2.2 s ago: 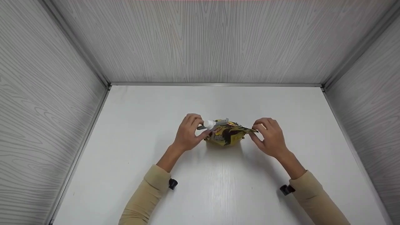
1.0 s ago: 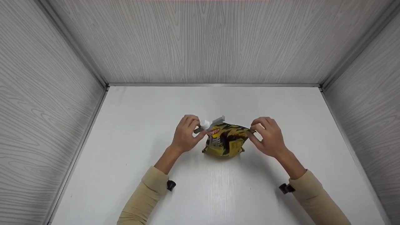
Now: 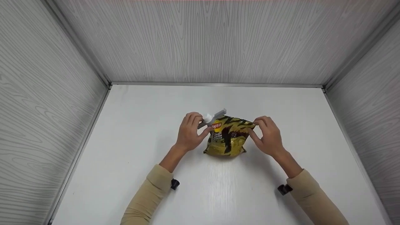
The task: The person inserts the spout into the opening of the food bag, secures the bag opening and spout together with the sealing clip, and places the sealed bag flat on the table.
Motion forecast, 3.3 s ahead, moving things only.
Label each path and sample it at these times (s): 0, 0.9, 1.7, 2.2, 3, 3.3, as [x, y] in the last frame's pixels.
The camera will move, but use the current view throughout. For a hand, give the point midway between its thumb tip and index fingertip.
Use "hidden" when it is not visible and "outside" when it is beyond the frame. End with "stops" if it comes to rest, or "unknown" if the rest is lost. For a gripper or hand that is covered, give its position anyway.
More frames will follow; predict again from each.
yellow and black chip bag: [228, 135] [229, 133] [228, 131] [228, 129] stops
gray sealing clip: [212, 118] [213, 115] [213, 111] [212, 109] [211, 106] [211, 105]
white capped spout: [208, 117] [208, 113] [208, 109] [208, 107] [207, 104] [207, 103]
right hand: [248, 124] [246, 124] [242, 127] [241, 126] stops

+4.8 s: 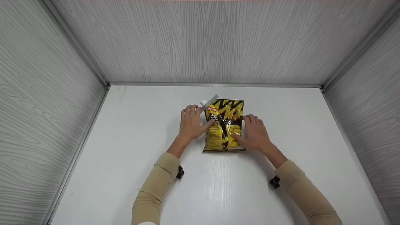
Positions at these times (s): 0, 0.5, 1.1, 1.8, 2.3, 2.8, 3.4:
left hand: [205, 111] [204, 111] [204, 111] [208, 116] [211, 119] stops

